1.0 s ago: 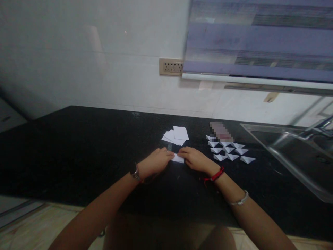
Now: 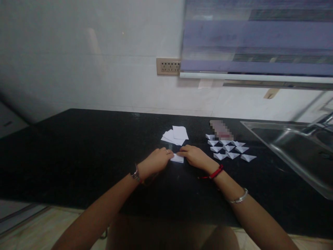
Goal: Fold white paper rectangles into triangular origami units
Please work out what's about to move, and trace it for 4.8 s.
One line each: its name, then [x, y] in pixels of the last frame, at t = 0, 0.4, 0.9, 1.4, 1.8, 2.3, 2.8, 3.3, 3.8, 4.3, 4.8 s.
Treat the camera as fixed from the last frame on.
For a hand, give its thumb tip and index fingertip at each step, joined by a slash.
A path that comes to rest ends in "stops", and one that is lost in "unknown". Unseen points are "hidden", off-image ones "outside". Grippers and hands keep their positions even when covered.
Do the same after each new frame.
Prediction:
left hand: [168, 158]/[173, 159] [168, 158]/[174, 159] [169, 157]/[176, 157] [164, 156]/[173, 156] [167, 155]/[174, 154] [171, 157]/[170, 154] [172, 154]/[174, 152] [177, 159]/[175, 161] [176, 161]/[179, 160] [175, 161]/[179, 156] [175, 162]/[178, 155]
right hand: [186, 156]/[177, 155] [186, 158]/[180, 158] [191, 157]/[184, 158] [188, 159]/[180, 160] [181, 162]/[179, 157] [180, 159]/[179, 158] [185, 155]/[179, 151] [186, 159]/[181, 154] [186, 156]/[184, 153] [185, 157]/[183, 159] [186, 159]/[181, 160]

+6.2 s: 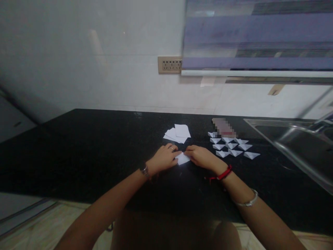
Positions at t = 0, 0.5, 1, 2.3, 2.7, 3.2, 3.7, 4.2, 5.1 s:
left hand: [178, 160]/[182, 154] [177, 159]/[182, 153] [179, 157]/[180, 150] [177, 152]/[179, 153] [178, 156]/[182, 155] [178, 157]/[184, 156] [177, 159]/[183, 159] [176, 159]/[183, 159] [175, 161]/[177, 159]
right hand: [191, 156]/[185, 156] [197, 156]/[194, 158] [188, 156]/[189, 160] [186, 156]/[182, 155] stops

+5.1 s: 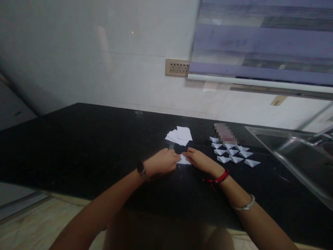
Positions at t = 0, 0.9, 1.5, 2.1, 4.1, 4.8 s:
small folded white paper: [183, 160] [183, 160] [184, 160] [185, 160] [186, 161] [184, 153]
left hand: [176, 163]/[178, 161] [180, 164]/[178, 159] [179, 157]/[183, 157] [176, 163]/[180, 162] [180, 165]/[181, 163] [178, 154]/[178, 153]

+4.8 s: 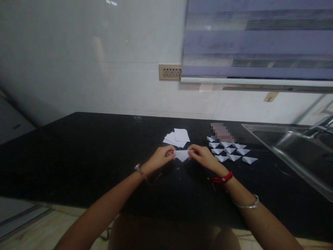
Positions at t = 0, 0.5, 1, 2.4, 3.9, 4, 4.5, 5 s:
small folded white paper: [182, 155] [181, 164] [179, 165] [181, 165] [179, 166] stops
left hand: [176, 156]/[176, 155] [174, 160]/[174, 161] [173, 162]/[173, 162] [175, 171]/[176, 167] [170, 163]/[175, 166] [170, 163]/[176, 166] [171, 164]/[174, 167] [169, 162]/[171, 166]
right hand: [189, 153]/[187, 154] [188, 161]/[185, 162] [187, 163]/[185, 165] [186, 161]/[185, 164] [190, 164]/[190, 168] [192, 164]/[192, 168] [186, 163]/[185, 166] [186, 163]/[186, 166]

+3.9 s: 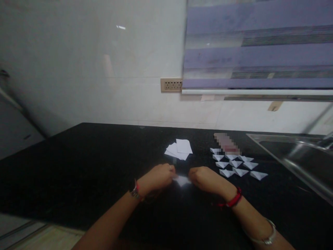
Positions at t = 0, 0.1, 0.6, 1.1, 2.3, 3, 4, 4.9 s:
small folded white paper: [182, 181] [182, 180] [181, 180] [180, 180] [181, 172] [180, 176] [178, 165] [177, 165]
left hand: [172, 178]/[177, 181] [172, 177]/[178, 181] [173, 179]/[176, 182] [171, 176]/[172, 180] [176, 168]/[177, 164] [180, 170]/[178, 166] [179, 170]/[178, 164] [176, 166]/[179, 162]
right hand: [193, 179]/[193, 183] [195, 179]/[195, 184] [189, 178]/[188, 181] [188, 178]/[189, 181] [185, 174]/[184, 174] [181, 175]/[180, 175] [183, 171]/[179, 169] [182, 171]/[177, 170]

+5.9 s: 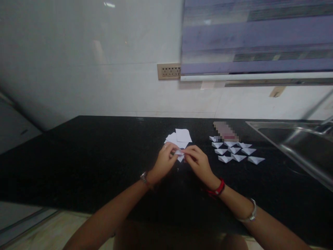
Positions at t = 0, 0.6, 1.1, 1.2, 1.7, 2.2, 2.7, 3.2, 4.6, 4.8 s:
small folded white paper: [180, 155] [182, 159] [181, 161] [181, 161] [185, 160] [182, 162] [181, 161] [182, 161] [178, 157] [177, 159]
right hand: [186, 155]/[180, 153] [187, 156]/[182, 155] [186, 157]/[181, 157] [186, 158]/[181, 157] [185, 155]/[183, 154] [183, 157]/[181, 157] [183, 157]/[181, 156] [184, 156]/[181, 155] [183, 161]/[178, 155] [182, 162]/[179, 162]

